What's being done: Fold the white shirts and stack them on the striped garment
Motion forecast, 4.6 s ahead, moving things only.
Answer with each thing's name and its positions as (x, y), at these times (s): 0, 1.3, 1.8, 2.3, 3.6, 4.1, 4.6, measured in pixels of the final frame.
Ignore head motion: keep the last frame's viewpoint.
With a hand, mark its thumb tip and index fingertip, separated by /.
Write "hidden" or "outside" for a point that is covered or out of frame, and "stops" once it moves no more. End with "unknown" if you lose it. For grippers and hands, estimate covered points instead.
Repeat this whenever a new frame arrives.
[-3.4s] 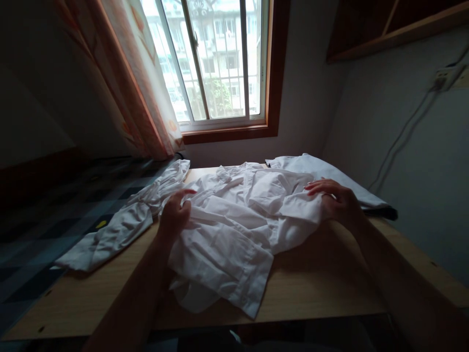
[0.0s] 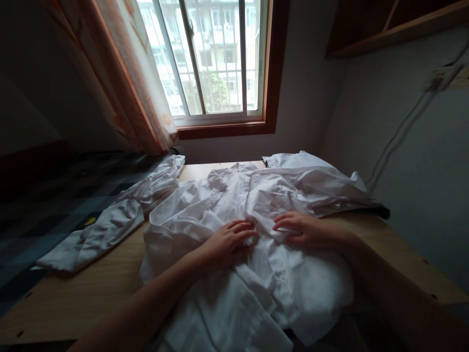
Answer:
left hand: (252, 250)/(260, 237) (236, 194)/(236, 200) (229, 209)/(232, 197) (247, 217)/(241, 203) stops
right hand: (286, 241)/(274, 233) (283, 218)/(282, 221) (306, 211)/(311, 219) (303, 220)/(302, 226) (261, 266)/(251, 222) (286, 246)/(267, 221) (404, 203)/(348, 204)

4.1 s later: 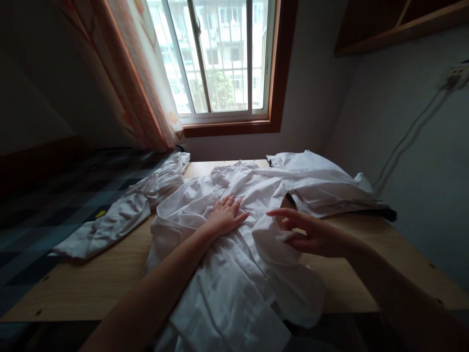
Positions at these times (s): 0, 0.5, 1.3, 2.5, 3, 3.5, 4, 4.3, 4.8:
white button-up shirt: (248, 242) (254, 242) (255, 244) (258, 245) (264, 245) stops
left hand: (248, 214)/(242, 200) (248, 214)/(242, 200) (257, 237)/(256, 207) (265, 270)/(268, 217) (284, 299)/(285, 245) (269, 216)/(266, 211) (259, 209)/(256, 198) (258, 208)/(252, 196) (258, 209)/(252, 196)
right hand: (286, 243)/(268, 218) (409, 204)/(351, 204) (296, 215)/(298, 218) (317, 195)/(312, 191) (317, 212)/(317, 210) (289, 192)/(287, 182) (313, 179)/(310, 181) (331, 158)/(335, 162) (331, 171)/(338, 174)

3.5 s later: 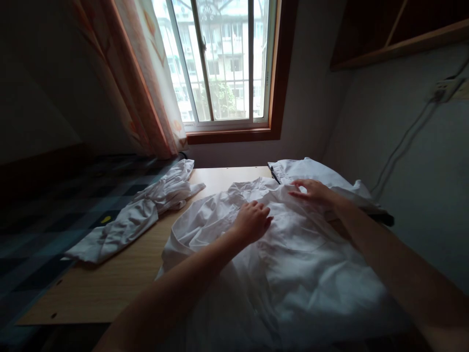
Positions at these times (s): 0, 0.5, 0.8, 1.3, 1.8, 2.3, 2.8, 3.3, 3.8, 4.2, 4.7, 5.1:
left hand: (274, 221)/(270, 216) (263, 214)/(260, 204) (263, 214)/(256, 202) (263, 214)/(256, 202) (262, 214)/(254, 201) (262, 213)/(254, 202) (262, 213)/(254, 202) (261, 214)/(254, 201) (258, 207)/(258, 196) (257, 206)/(256, 197) (257, 207)/(257, 198) (251, 200)/(249, 192)
right hand: (292, 198)/(289, 188) (315, 186)/(311, 187) (331, 166)/(335, 169) (331, 178)/(338, 180) (287, 185)/(284, 185) (275, 192)/(275, 186) (262, 197)/(261, 194) (255, 199)/(251, 193) (260, 198)/(255, 185) (257, 193)/(255, 190) (257, 188)/(257, 183) (261, 190)/(256, 189)

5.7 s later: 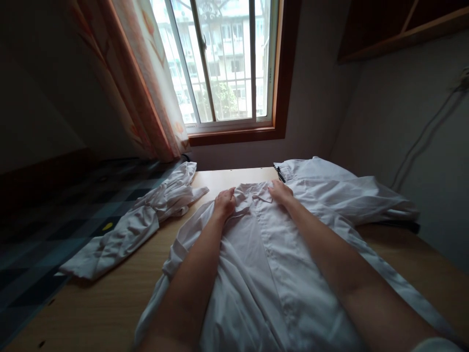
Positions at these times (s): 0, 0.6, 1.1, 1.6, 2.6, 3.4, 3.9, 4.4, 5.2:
left hand: (232, 196)/(236, 189) (238, 188)/(237, 191) (234, 187)/(236, 188) (230, 192)/(229, 175) (243, 195)/(244, 196) (245, 191)/(246, 192) (241, 188)/(243, 185) (233, 230)/(231, 212) (277, 242)/(273, 253)
right hand: (269, 187)/(270, 183) (266, 188)/(267, 186) (265, 183)/(267, 186) (269, 181)/(270, 171) (257, 195)/(257, 198) (246, 194)/(251, 203) (252, 189)/(254, 195) (257, 187)/(259, 193) (255, 193)/(257, 196)

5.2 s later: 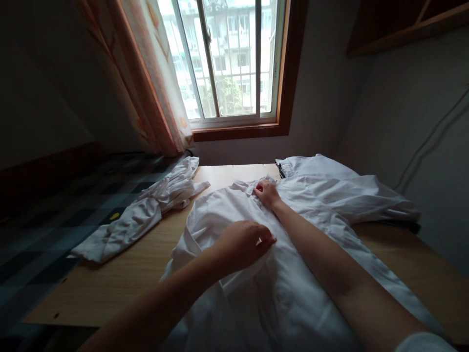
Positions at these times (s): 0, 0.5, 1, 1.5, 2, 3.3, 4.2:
white button-up shirt: (270, 249) (268, 251) (262, 250) (262, 250) (260, 247) stops
left hand: (271, 235)/(267, 245) (189, 216)/(185, 225) (170, 203)/(161, 204) (227, 195)/(228, 199) (242, 200)/(236, 190) (238, 197)/(239, 191) (243, 198)/(245, 191)

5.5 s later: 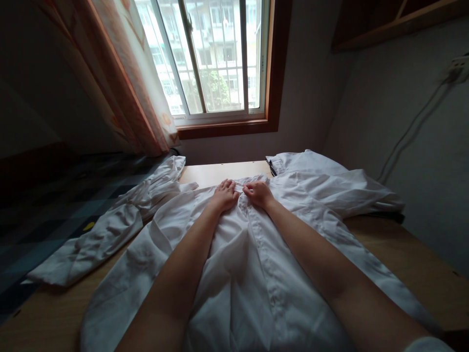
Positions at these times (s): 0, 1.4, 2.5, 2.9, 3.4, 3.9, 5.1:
left hand: (236, 192)/(235, 184) (237, 192)/(242, 188) (240, 192)/(241, 187) (240, 192)/(241, 186) (240, 191)/(241, 187) (245, 195)/(241, 187) (248, 198)/(250, 190)
right hand: (245, 188)/(245, 192) (262, 183)/(259, 180) (252, 186)/(249, 185) (255, 185)/(251, 184) (259, 182)/(255, 181) (260, 179)/(256, 175) (253, 181)/(249, 180)

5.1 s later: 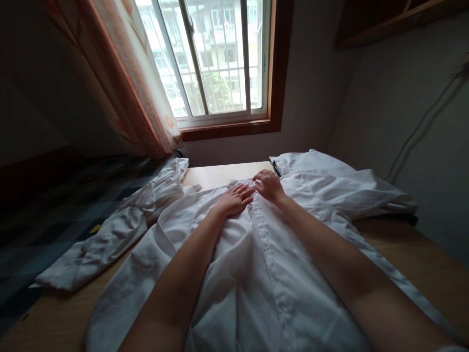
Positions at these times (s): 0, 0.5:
right hand: (257, 182)/(252, 181) (256, 217)/(258, 205)

